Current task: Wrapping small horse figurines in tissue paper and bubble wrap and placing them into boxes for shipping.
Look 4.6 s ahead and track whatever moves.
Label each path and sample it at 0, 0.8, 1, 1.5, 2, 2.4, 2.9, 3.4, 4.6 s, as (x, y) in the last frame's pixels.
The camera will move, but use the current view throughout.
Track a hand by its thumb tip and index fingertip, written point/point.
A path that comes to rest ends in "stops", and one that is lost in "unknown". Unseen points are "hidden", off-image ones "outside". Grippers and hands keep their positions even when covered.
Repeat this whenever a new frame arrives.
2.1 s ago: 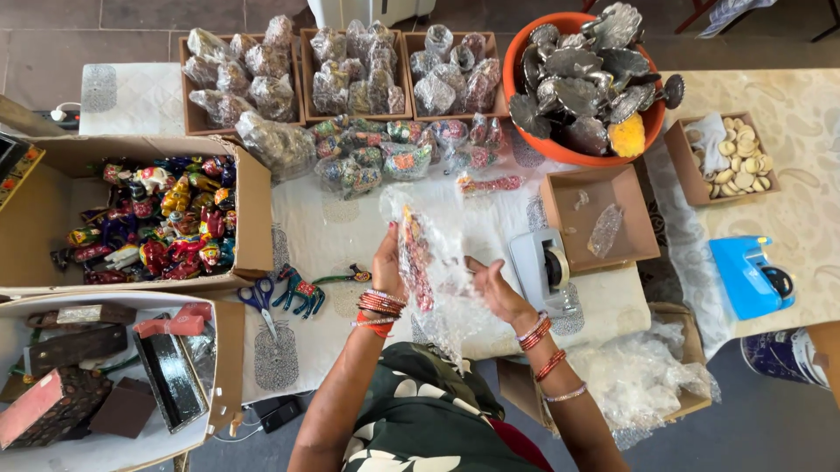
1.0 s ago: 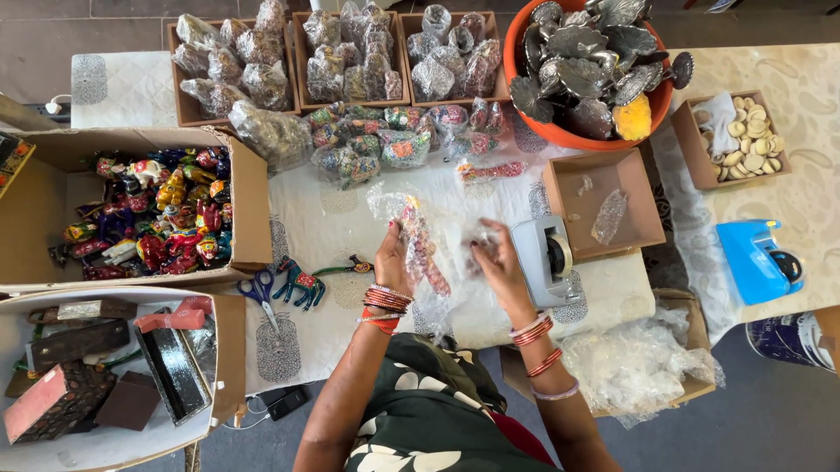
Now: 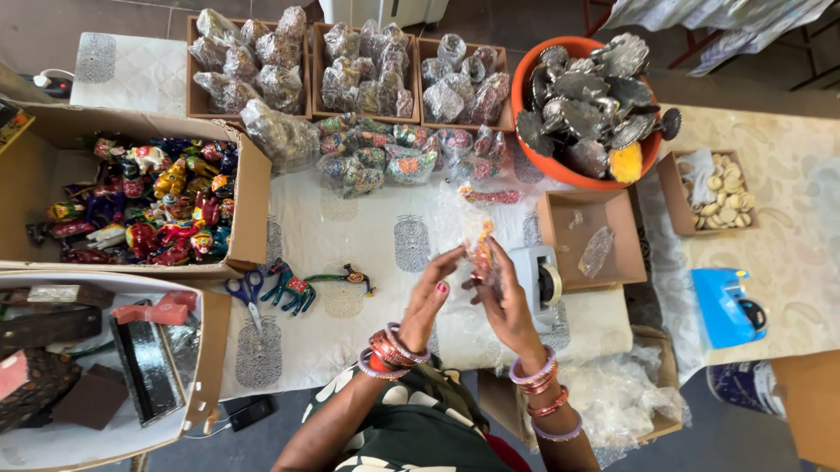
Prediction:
red painted figurine with yellow tip: (482, 256) (483, 267) (478, 272) (468, 270) (461, 270) (459, 265) (448, 270) (442, 271) (447, 249)
clear bubble wrap sheet: (472, 239) (458, 248) (450, 241) (448, 240) (438, 252) (446, 285) (445, 283) (442, 285) (447, 265)
left hand: (446, 288)/(458, 250) (427, 234)/(437, 221) (405, 218)/(432, 213) (441, 244)/(433, 215) (428, 235)/(430, 224) (427, 280)/(449, 257) (441, 302)/(454, 290) (439, 309)/(453, 291) (450, 316)/(464, 264)
right hand: (476, 288)/(491, 241) (484, 298)/(499, 252) (481, 304)/(485, 267) (474, 300)/(467, 272) (470, 305)/(463, 270) (468, 301)/(464, 266) (466, 301)/(458, 270) (465, 303)/(452, 268) (466, 273)/(454, 239)

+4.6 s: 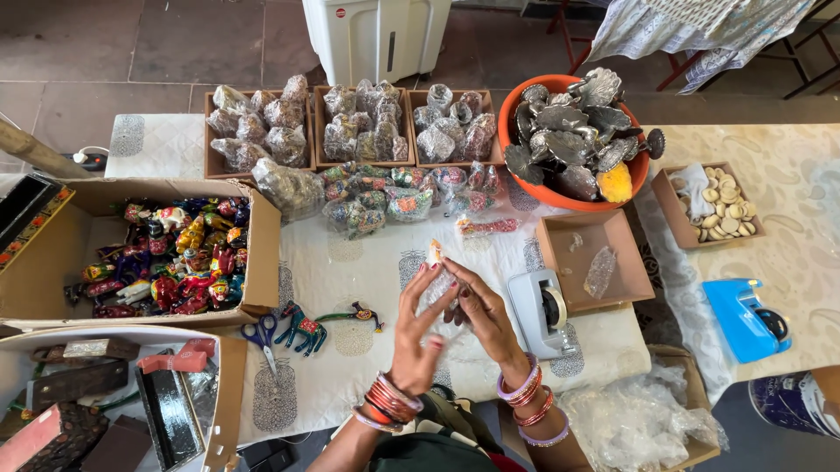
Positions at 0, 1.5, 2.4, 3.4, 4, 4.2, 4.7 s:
red painted figurine with yellow tip: (440, 273) (446, 290) (433, 268) (439, 269) (439, 270) (439, 271) (447, 271)
clear bubble wrap sheet: (441, 288) (441, 294) (432, 272) (434, 271) (434, 274) stops
left hand: (443, 335)/(455, 285) (433, 282)/(439, 258) (443, 274)/(441, 255) (434, 254)/(438, 253) stops
right hand: (462, 296)/(448, 264) (450, 332)/(475, 301) (457, 306)/(460, 295) (454, 306)/(438, 291) (458, 315)/(442, 292) (438, 319)/(440, 294) (432, 321)/(446, 288)

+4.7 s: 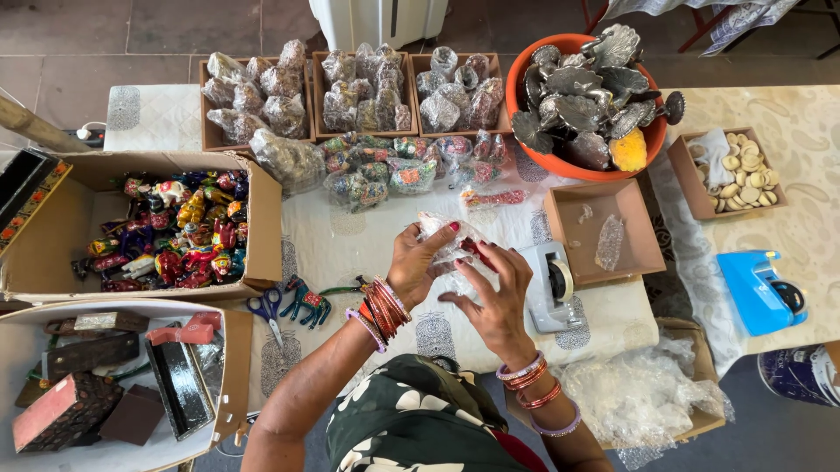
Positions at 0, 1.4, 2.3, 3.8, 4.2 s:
red painted figurine with yellow tip: (458, 244) (452, 255) (431, 246) (425, 240) (424, 243)
clear bubble wrap sheet: (451, 246) (450, 256) (432, 253) (428, 247) (428, 246)
left hand: (449, 229)/(443, 223) (461, 270)/(445, 224) (440, 258)/(425, 225) (443, 245)/(425, 204) (431, 240)/(410, 212)
right hand: (443, 295)/(457, 262) (477, 277)/(474, 268) (492, 262)/(476, 248) (470, 279)/(500, 249) (454, 271)/(469, 252)

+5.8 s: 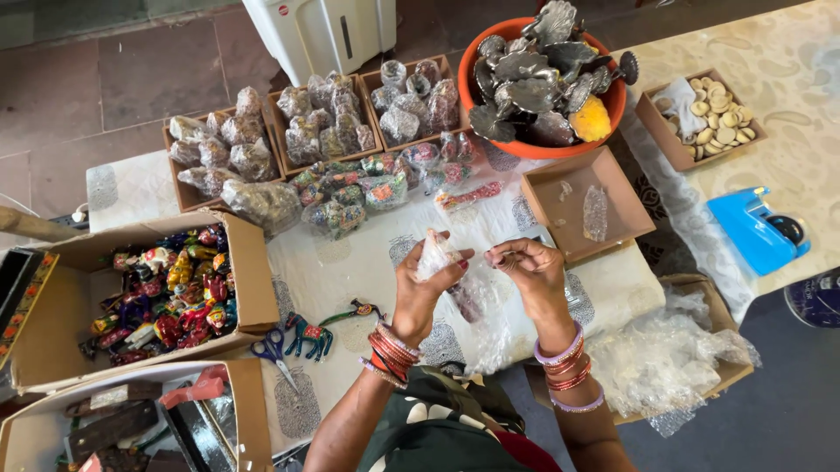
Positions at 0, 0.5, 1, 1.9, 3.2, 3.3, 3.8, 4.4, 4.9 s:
red painted figurine with yellow tip: (449, 275) (479, 279) (513, 271) (463, 271) (447, 262) (449, 261) (459, 268) (454, 285) (449, 274)
clear bubble wrap sheet: (462, 286) (485, 293) (517, 284) (470, 284) (447, 270) (451, 266) (463, 277) (476, 315) (465, 306)
left hand: (460, 267)/(449, 237) (492, 279)/(484, 242) (529, 269)/(510, 235) (473, 266)/(461, 240) (467, 270)/(446, 228) (471, 275)/(452, 228) (481, 282)/(463, 237) (441, 277)/(449, 234) (446, 277)/(439, 241)
right hand: (496, 260)/(496, 250) (575, 236)/(574, 228) (593, 249)/(597, 234) (660, 216)/(679, 175) (477, 282)/(477, 271) (484, 281)/(484, 271) (501, 271)/(498, 269) (615, 194)/(615, 191) (601, 233)/(604, 198)

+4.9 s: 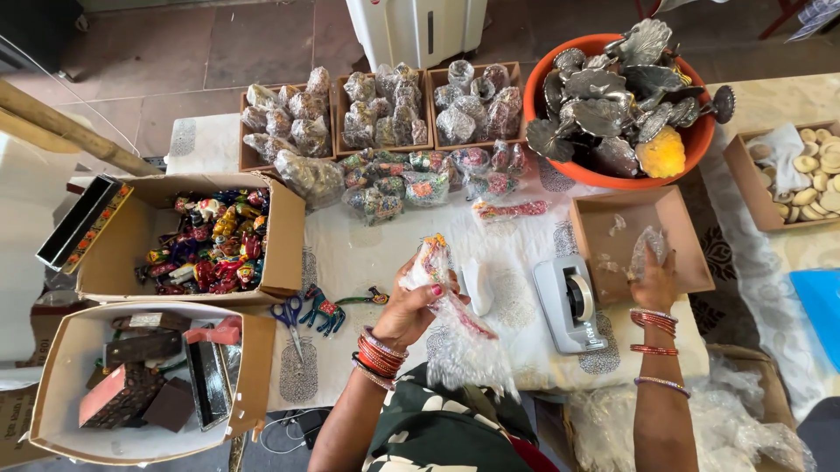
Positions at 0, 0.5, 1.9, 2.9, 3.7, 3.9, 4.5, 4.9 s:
red painted figurine with yellow tip: (445, 286) (451, 276) (469, 260) (481, 281) (462, 275) (464, 278) (472, 279) (475, 281)
clear bubble wrap sheet: (454, 321) (451, 288) (465, 261) (480, 280) (460, 276) (462, 279) (471, 278) (472, 280)
left hand: (438, 289)/(445, 252) (458, 291)/(446, 258) (470, 287)/(458, 245) (477, 303)/(461, 272) (458, 299)/(444, 272) (460, 300)/(446, 274) (465, 301)/(451, 274) (469, 303)/(455, 275)
right hand: (637, 278)/(648, 243) (514, 297)/(515, 271) (475, 289)/(483, 282) (599, 337)/(595, 328) (602, 352)/(599, 350) (599, 356)/(596, 355) (587, 356)/(587, 357) (562, 370)/(556, 364)

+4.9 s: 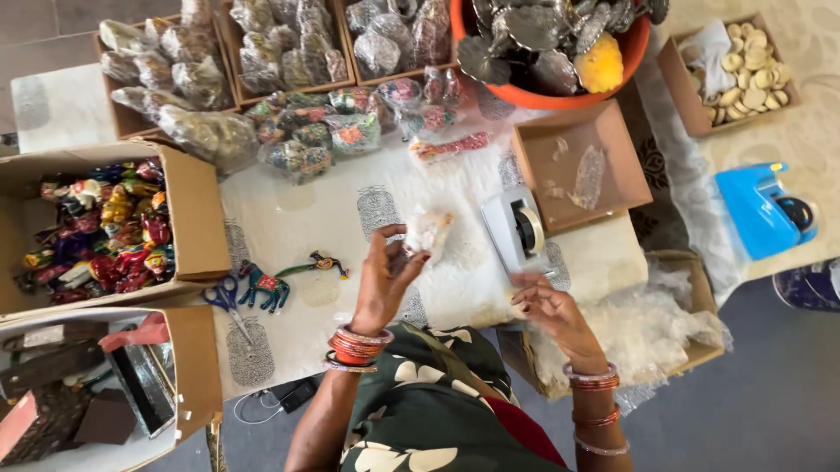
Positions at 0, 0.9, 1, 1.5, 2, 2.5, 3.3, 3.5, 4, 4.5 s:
red painted figurine with yellow tip: (427, 235) (445, 245) (445, 246) (449, 244) (465, 253) (424, 227) (399, 211) (373, 211) (392, 217) (371, 226)
clear bubble wrap sheet: (424, 233) (445, 244) (445, 244) (449, 243) (467, 252) (422, 230) (395, 215) (368, 212) (389, 221) (384, 236)
left hand: (422, 259)/(404, 230) (439, 268)/(425, 233) (439, 268)/(428, 233) (446, 273)/(431, 234) (455, 288)/(447, 249) (423, 255)/(404, 225) (396, 233)/(380, 203) (388, 224)/(367, 198) (410, 248)/(390, 207) (389, 232)/(386, 201)
right hand: (522, 311)/(516, 306) (465, 266)/(451, 265) (459, 273)/(451, 265) (452, 268)/(453, 259) (466, 279)/(484, 192) (491, 252)/(481, 197) (456, 251)/(457, 199) (406, 301)/(438, 231) (429, 246)/(427, 236) (453, 256)/(469, 219)

